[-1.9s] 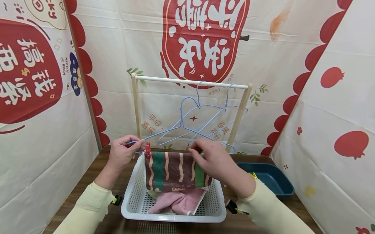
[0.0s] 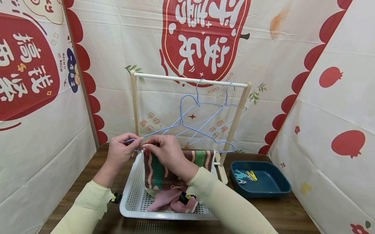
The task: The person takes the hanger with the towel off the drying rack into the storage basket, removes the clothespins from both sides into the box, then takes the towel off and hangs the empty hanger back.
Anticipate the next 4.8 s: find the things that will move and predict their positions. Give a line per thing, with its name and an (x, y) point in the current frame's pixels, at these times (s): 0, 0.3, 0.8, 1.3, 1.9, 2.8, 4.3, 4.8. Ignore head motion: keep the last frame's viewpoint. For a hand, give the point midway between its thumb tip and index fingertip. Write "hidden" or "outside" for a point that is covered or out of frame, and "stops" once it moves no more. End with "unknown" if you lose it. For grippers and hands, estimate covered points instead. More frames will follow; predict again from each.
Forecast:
brown and green striped towel: (172, 175) (171, 176) (172, 175) (174, 174) (174, 168) stops
red clothespin: (146, 146) (146, 145) (150, 144) (157, 146) (182, 142) (249, 136) hidden hidden
right hand: (150, 145) (150, 142) (154, 147) (161, 149) (186, 144) (251, 138) unknown

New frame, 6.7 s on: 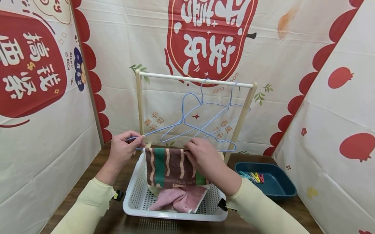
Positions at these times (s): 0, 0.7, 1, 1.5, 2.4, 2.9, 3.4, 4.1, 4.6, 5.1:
blue wire hanger: (183, 123) (184, 122) (183, 122) (183, 121) (183, 122) (182, 121) (183, 119) (182, 115) (182, 110) (182, 105)
brown and green striped towel: (179, 168) (178, 167) (178, 167) (178, 165) (178, 160) (178, 155) (179, 151) (179, 148) (180, 145) (182, 142)
right hand: (189, 151) (187, 152) (186, 151) (187, 147) (190, 137) (191, 128) (193, 123) (195, 118) (199, 112) (206, 105)

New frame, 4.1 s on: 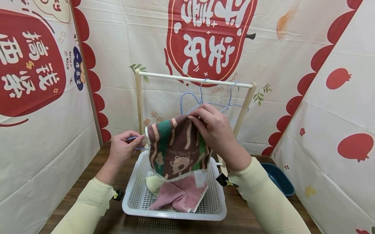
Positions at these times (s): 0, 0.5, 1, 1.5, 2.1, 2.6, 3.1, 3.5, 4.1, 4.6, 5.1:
blue wire hanger: (182, 114) (182, 110) (182, 105) (182, 101) (182, 112) (181, 120) (180, 119) (179, 120) stops
brown and green striped towel: (179, 148) (180, 145) (182, 141) (188, 139) (176, 157) (163, 168) (151, 182) (153, 190) (151, 191) (155, 189) (155, 189)
right hand: (195, 118) (199, 112) (206, 105) (212, 102) (196, 116) (177, 135) (165, 160) (169, 183) (172, 194) (174, 183) (209, 169)

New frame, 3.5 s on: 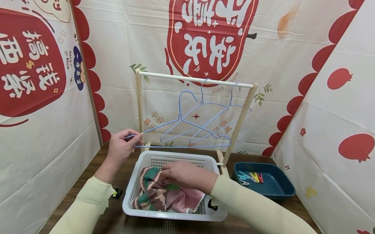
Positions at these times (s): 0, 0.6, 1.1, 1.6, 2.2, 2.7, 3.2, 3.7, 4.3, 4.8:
blue wire hanger: (180, 120) (179, 120) (179, 120) (177, 120) (176, 120) (151, 104) (123, 86) (151, 88) (161, 101) hidden
left hand: (147, 136) (146, 136) (146, 136) (144, 136) (142, 137) (115, 128) (93, 121) (122, 114) (136, 124) unknown
right hand: (170, 183) (172, 194) (174, 183) (210, 169) (218, 169) stops

